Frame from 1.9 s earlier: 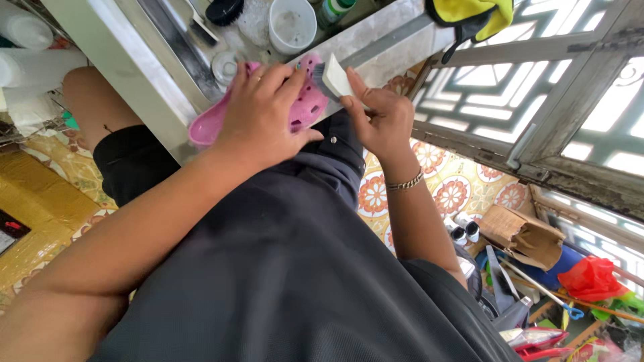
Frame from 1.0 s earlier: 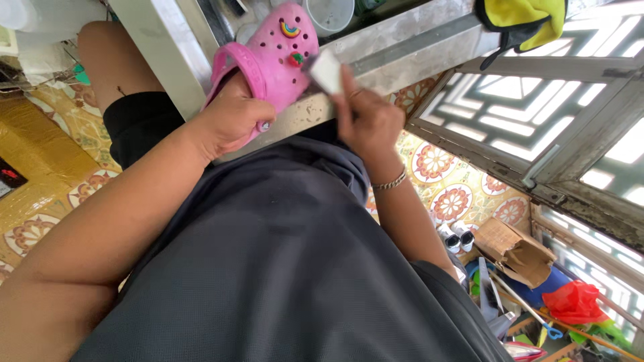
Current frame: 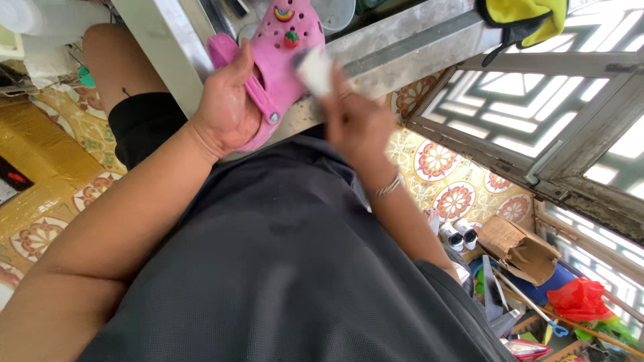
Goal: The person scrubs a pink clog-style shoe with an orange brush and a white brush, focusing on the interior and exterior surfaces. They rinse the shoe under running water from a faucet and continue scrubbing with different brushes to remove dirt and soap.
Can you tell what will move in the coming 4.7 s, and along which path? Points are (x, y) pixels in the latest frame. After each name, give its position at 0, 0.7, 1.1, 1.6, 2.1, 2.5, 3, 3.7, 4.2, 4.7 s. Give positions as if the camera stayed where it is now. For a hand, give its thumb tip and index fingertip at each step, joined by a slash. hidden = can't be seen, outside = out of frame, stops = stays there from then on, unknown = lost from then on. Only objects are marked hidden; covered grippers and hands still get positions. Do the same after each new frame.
pink clog shoe: (274, 68) (271, 67) (268, 64) (178, 37) (172, 34) (168, 31) (156, 66) (237, 77) (255, 98) (262, 99)
white scrub brush: (315, 72) (298, 84) (325, 60) outside (244, 37) stops
orange scrub brush: outside outside outside outside outside outside outside (316, 7) (321, 51) (334, 69)
left hand: (245, 39)/(291, 33) (232, 33)/(288, 32) (238, 48)/(283, 40) (75, 27)/(171, 2) (154, 55)/(178, 28) (132, 57)/(170, 25) (99, 71)/(143, 40) (220, 100)/(249, 64) (278, 123)/(292, 99) (261, 121)/(276, 104)
right hand: (318, 103)/(326, 70) (313, 103)/(320, 70) (320, 90)/(328, 56) (306, 12)/outside outside outside (327, 14)/(331, 9) (332, 32)/outside (330, 30)/(331, 50) (338, 41)/(339, 69)

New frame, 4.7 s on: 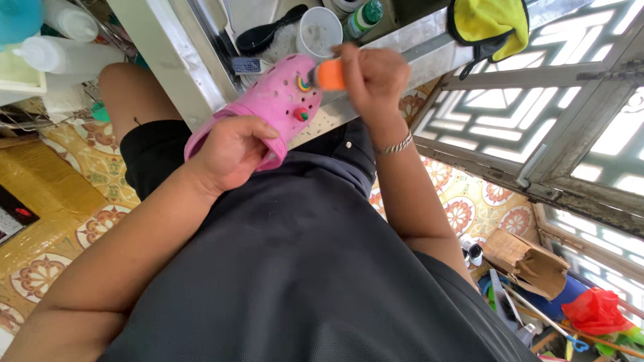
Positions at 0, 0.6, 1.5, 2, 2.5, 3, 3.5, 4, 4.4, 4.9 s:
pink clog shoe: (267, 109) (269, 112) (254, 117) (259, 101) (262, 96) (247, 90) (251, 93) (238, 95) (233, 98) (220, 103)
orange scrub brush: (331, 74) (332, 72) (307, 78) (334, 61) (336, 56) (333, 58) (339, 98) (326, 93) (333, 97) (325, 102)
left hand: (267, 128)/(279, 113) (268, 131)/(294, 96) (292, 156)/(294, 155) (278, 140)/(285, 137) (270, 137)/(281, 140) (257, 137)/(269, 117) (262, 152)/(277, 124) (259, 145)/(270, 135) (259, 147)/(271, 133) (249, 139)/(264, 117)
right hand: (332, 53)/(335, 78) (333, 54)/(327, 61) (327, 42)/(337, 70) (348, 38)/(337, 51) (351, 37)/(338, 45) (345, 48)/(339, 42) (315, 88)/(316, 59) (307, 80)/(301, 59) (315, 95)/(302, 67) (311, 100)/(294, 81)

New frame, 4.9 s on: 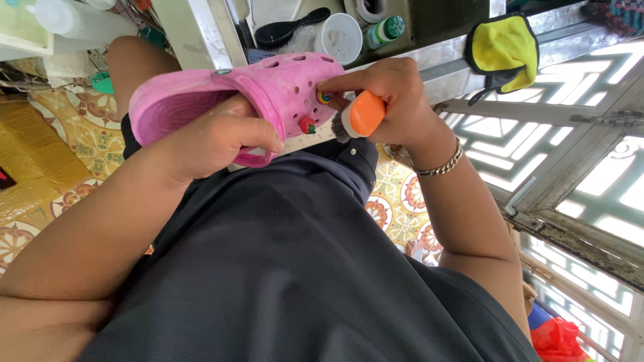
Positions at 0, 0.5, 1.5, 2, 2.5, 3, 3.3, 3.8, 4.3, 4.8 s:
pink clog shoe: (252, 99) (248, 87) (251, 98) (253, 89) (261, 77) (284, 90) (285, 89) (296, 92) (292, 81) (284, 68)
orange scrub brush: (362, 115) (347, 123) (360, 140) (353, 73) (309, 93) (326, 78) (331, 77) (351, 69) (315, 103) (289, 95)
left hand: (275, 139)/(291, 119) (284, 156)/(294, 132) (289, 177)/(300, 142) (286, 145)/(282, 145) (279, 127)/(287, 110) (247, 86)/(282, 72) (251, 82)/(290, 67) (263, 76)/(294, 75) (251, 59)/(295, 57) (225, 28)/(294, 34)
right hand: (341, 109)/(330, 88) (326, 103)/(326, 76) (331, 105)/(346, 98) (357, 65)/(364, 61) (356, 50)/(358, 61) (344, 59)/(346, 67) (348, 62)/(351, 61) (361, 57)/(364, 63) (345, 79)/(349, 74) (323, 72)/(327, 73)

